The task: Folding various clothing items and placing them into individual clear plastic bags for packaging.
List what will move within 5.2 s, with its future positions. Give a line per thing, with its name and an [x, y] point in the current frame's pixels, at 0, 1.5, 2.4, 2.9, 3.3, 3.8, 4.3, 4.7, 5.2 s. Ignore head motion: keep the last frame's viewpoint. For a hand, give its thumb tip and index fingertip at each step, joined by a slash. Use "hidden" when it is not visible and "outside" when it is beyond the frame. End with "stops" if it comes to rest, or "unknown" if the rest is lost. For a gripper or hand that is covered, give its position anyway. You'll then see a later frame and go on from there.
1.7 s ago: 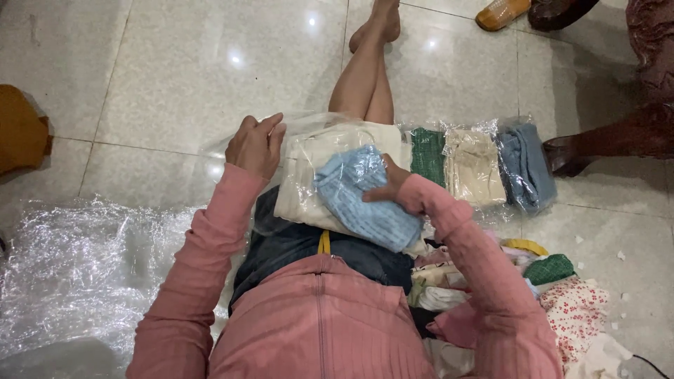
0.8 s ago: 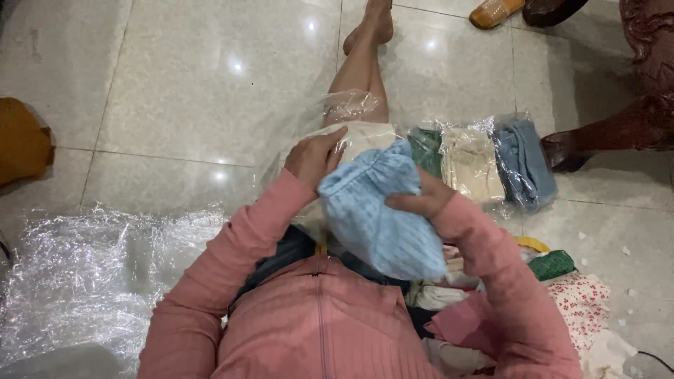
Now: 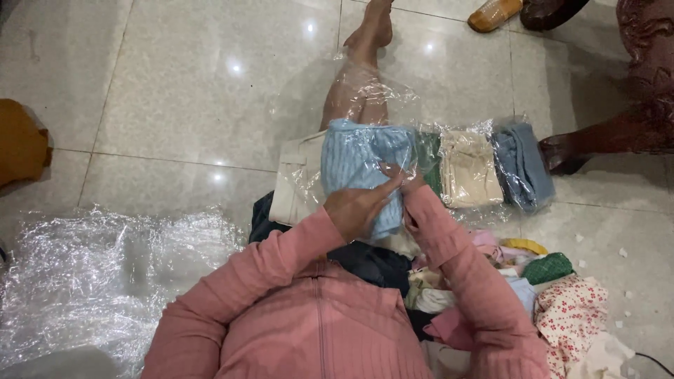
light blue shorts: [366, 172] [362, 134] [342, 130] [342, 130] [342, 130] [345, 139] [359, 87] [345, 144] [352, 155]
clear plastic bag: [353, 142] [343, 129] [351, 158] [349, 165] [350, 164] [353, 160] [358, 93] [344, 149] [348, 157]
left hand: [383, 199]/[401, 174] [402, 224]/[422, 214] [373, 269]/[391, 224] [350, 233]/[347, 209] [307, 188]/[302, 186] [317, 192]/[320, 197] [286, 95]/[277, 99] [284, 165]/[274, 170] [283, 173]/[274, 157]
right hand: [383, 185]/[373, 168] [380, 148]/[372, 144] [374, 202]/[366, 185] [484, 118]/[486, 105] [414, 130]/[423, 132] [419, 143]/[416, 149] [458, 106]/[456, 112] [412, 182]/[412, 190] [417, 207]/[424, 208]

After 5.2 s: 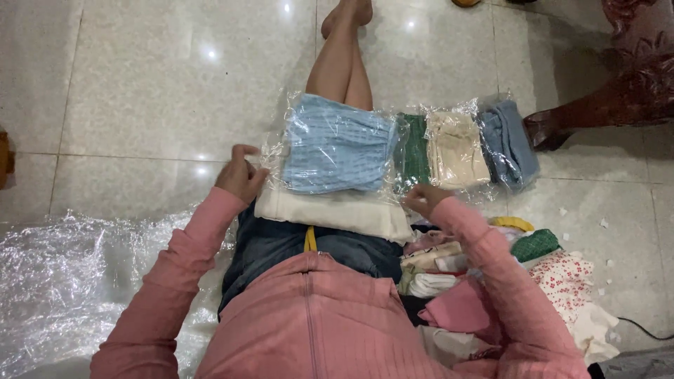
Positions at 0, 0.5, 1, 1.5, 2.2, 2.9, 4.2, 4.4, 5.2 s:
light blue shorts: [337, 146] [340, 146] [333, 145] [334, 146] [336, 148] [339, 151] [341, 135] [375, 112] [425, 157]
clear plastic bag: [333, 148] [335, 148] [330, 148] [332, 149] [334, 149] [337, 153] [340, 140] [372, 120] [423, 159]
left hand: [266, 168]/[256, 151] [347, 154]/[349, 126] [344, 151]/[341, 124] [341, 152]/[338, 123] [343, 148]/[327, 116] [327, 139]/[317, 115] [354, 153]/[330, 152] [375, 143]/[357, 129] [389, 204]/[390, 193]
right hand: [405, 197]/[412, 197] [348, 143]/[350, 122] [343, 140]/[347, 116] [343, 141]/[348, 118] [345, 140]/[359, 117] [352, 138]/[361, 119] [386, 149]/[393, 129] [415, 134]/[418, 118] [444, 175]/[460, 161]

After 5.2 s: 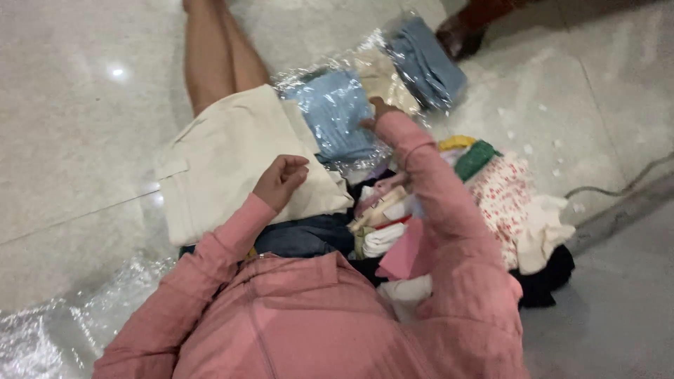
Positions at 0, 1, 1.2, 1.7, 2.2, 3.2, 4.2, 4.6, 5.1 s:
light blue shorts: [335, 114] [316, 127] stops
clear plastic bag: [335, 116] [313, 127] stops
salmon pink pants: [514, 288] [488, 294] [506, 320] [358, 171] [287, 148] [220, 154] [234, 174] [231, 174] [166, 159]
left hand: [308, 175]/[307, 164] [472, 314]/[469, 288] [481, 340]/[480, 322] [299, 155]/[292, 147] [274, 225]/[229, 145] [96, 182]/[77, 163] [105, 199]/[100, 206] [114, 195]/[115, 205] [12, 155]/outside
right hand: [359, 124]/[371, 104] [410, 177]/[405, 154] [422, 171]/[412, 147] [438, 156]/[417, 145] [319, 122]/[310, 121] [335, 122]/[330, 103] [333, 152]/[349, 147] [325, 156]/[338, 164] [298, 155]/[300, 119]

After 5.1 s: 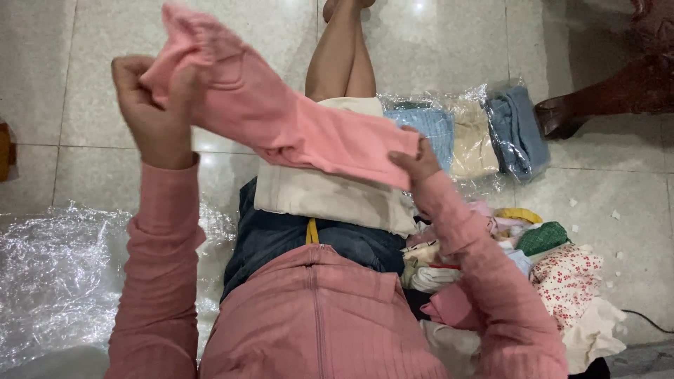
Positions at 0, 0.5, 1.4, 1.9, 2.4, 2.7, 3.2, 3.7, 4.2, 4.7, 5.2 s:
salmon pink pants: [290, 121] [349, 142] [328, 132] [328, 131] [325, 137] [323, 134] [338, 137] [338, 137] [337, 140] [431, 132] [371, 188]
clear plastic bag: hidden hidden hidden [100, 287] [84, 288] [153, 195] [255, 98] [317, 113] [288, 92] [301, 96] [323, 122]
left hand: [200, 72]/[168, 74] [356, 146]/[365, 117] [157, 234]/[111, 226] [138, 269]/[135, 277] [18, 270]/[25, 269] [126, 144]/[135, 153] [294, 95]/[281, 90] [325, 161]/[320, 131] [259, 115]/[271, 99] [296, 115]/[304, 101] [346, 137]/[351, 116]
right hand: [394, 160]/[405, 129] [416, 163]/[422, 145] [344, 150]/[345, 126] [347, 147]/[347, 124] [346, 155]/[348, 131] [329, 167]/[324, 136] [355, 139]/[349, 118] [357, 128]/[339, 118] [334, 176]/[315, 132] [427, 149]/[417, 104] [378, 184]/[361, 169]

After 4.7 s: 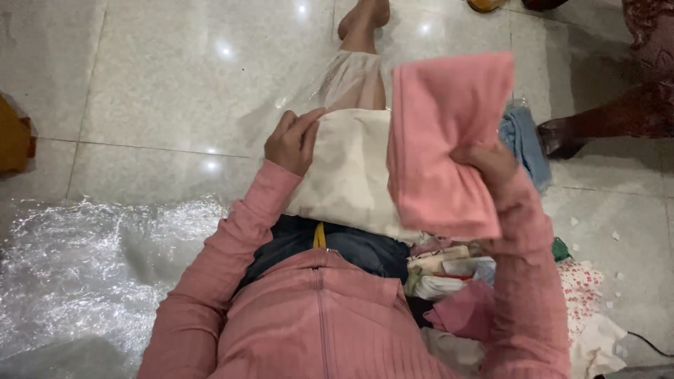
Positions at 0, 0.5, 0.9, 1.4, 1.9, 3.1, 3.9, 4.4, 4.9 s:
salmon pink pants: [448, 142] [385, 195] [383, 146] [376, 153] [373, 121] [357, 117] [379, 63] [349, 143] [346, 146]
clear plastic bag: [321, 105] [341, 130] [361, 127] [358, 126] [364, 129] [354, 159] [373, 74] [346, 151] [344, 156]
left hand: [315, 123]/[324, 110] [363, 145]/[368, 125] [402, 201]/[402, 164] [347, 179]/[340, 168] [388, 216]/[400, 207] [316, 159]/[312, 149] [285, 111]/[277, 113] [273, 179]/[261, 182] [354, 144]/[348, 119]
right hand: [443, 158]/[433, 116] [392, 191]/[376, 176] [378, 166]/[369, 160] [392, 143]/[383, 145] [368, 162]/[372, 136] [399, 145]/[400, 149] [454, 118]/[459, 132] [407, 187]/[418, 189] [353, 144]/[355, 119]

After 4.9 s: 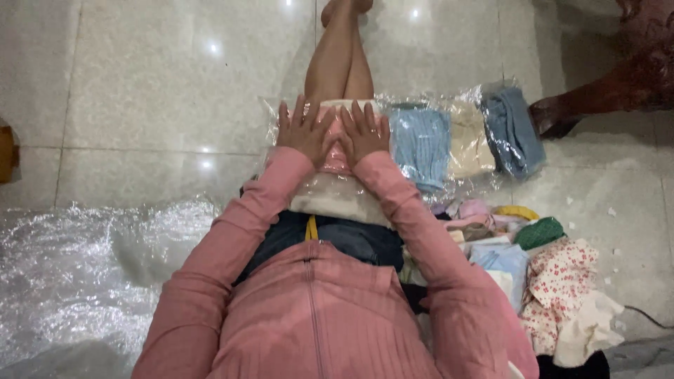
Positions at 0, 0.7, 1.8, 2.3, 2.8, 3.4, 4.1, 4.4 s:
salmon pink pants: [333, 139] [332, 139] [337, 139] [450, 83] [482, 116] [505, 124] stops
clear plastic bag: [331, 149] [332, 147] [337, 150] [434, 98] [472, 118] [496, 125] stops
red floral white garment: [559, 286] [559, 286] [559, 286] [559, 286] [559, 286] [559, 286] [630, 267] [350, 179]
left hand: [340, 136]/[333, 111] [332, 139]/[321, 108] [283, 145]/[268, 129] [298, 132]/[289, 107] [299, 140]/[293, 119] [329, 155]/[330, 133] [353, 169]/[361, 150] [324, 133]/[319, 132]
right hand: [340, 136]/[342, 111] [335, 139]/[342, 111] [381, 147]/[390, 148] [489, 108]/[497, 110] [475, 148]/[505, 139] [473, 173]/[480, 155] [646, 253]/outside [397, 178]/[422, 121]

